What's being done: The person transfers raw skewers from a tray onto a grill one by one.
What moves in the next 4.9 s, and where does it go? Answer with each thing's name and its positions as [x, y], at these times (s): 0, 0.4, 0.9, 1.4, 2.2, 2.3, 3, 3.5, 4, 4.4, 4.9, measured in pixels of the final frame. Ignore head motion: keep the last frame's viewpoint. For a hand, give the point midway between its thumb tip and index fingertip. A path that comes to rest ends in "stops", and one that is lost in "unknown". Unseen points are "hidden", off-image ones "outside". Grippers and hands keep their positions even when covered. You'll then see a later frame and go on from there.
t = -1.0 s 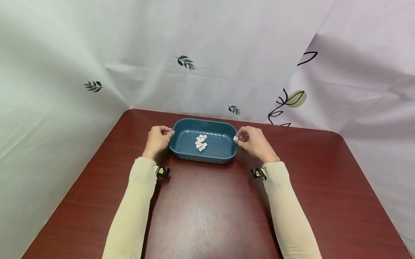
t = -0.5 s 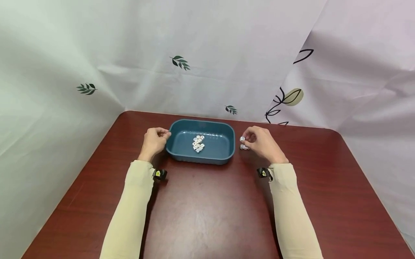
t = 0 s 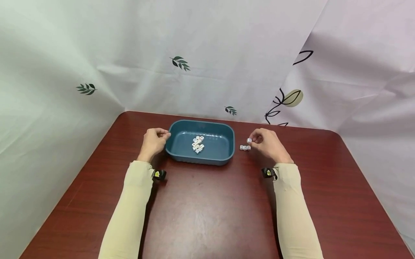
right hand: [248, 143] [252, 144] [254, 148] [252, 149] [250, 143] [249, 141] [217, 137] [202, 142] [199, 147] stops

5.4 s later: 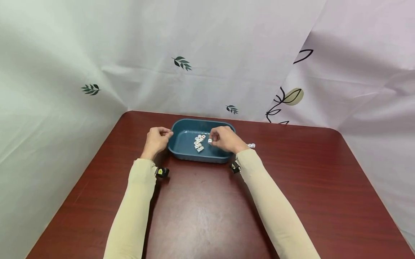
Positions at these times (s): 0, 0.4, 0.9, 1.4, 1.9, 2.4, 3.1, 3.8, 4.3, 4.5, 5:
small white die: [210, 141] [217, 139] [227, 138] [239, 137] [248, 137] [256, 139] [259, 144] stops
right hand: [207, 143] [214, 142] [225, 141] [238, 140] [246, 140] [254, 141] [260, 147] [257, 148] [257, 146] [258, 142] [239, 137]

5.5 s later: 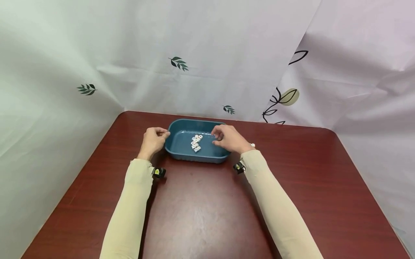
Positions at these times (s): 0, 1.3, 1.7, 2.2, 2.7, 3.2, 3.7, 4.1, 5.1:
small white die: hidden [200, 148] [199, 145] [203, 143] [211, 140] [220, 138] [232, 136] [240, 137] [256, 141]
right hand: [209, 140] [196, 148] [196, 146] [199, 145] [208, 143] [218, 140] [231, 139] [239, 140] [255, 142]

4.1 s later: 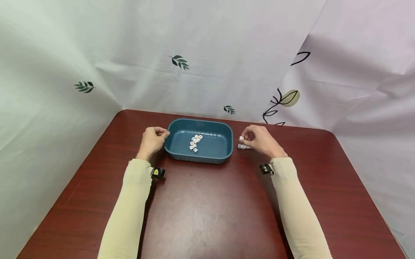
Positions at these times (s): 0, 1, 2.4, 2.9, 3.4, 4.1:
small white die: [241, 138] [256, 142] [256, 146] [256, 146] hidden hidden
right hand: [240, 141] [256, 143] [255, 149] [256, 147] [240, 136] [212, 134]

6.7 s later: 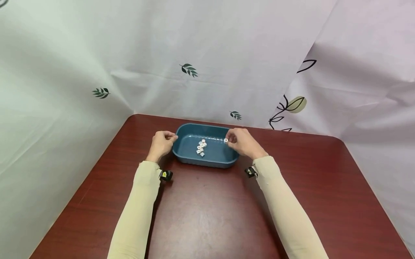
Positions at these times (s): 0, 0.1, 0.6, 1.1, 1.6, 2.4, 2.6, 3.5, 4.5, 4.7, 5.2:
small white die: [226, 140] [229, 141] [241, 142] [249, 140] [255, 140] [267, 143] [268, 145] [266, 151] stops
right hand: [224, 142] [227, 143] [239, 145] [248, 143] [254, 143] [267, 145] [267, 147] [266, 154] [265, 152] [265, 150] [261, 141]

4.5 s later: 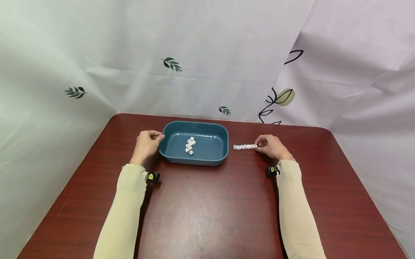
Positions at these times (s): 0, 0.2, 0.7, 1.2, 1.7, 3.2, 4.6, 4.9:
right hand: [255, 148] [255, 145] [250, 136] [223, 130] [197, 132] [193, 143] [194, 142] [196, 143]

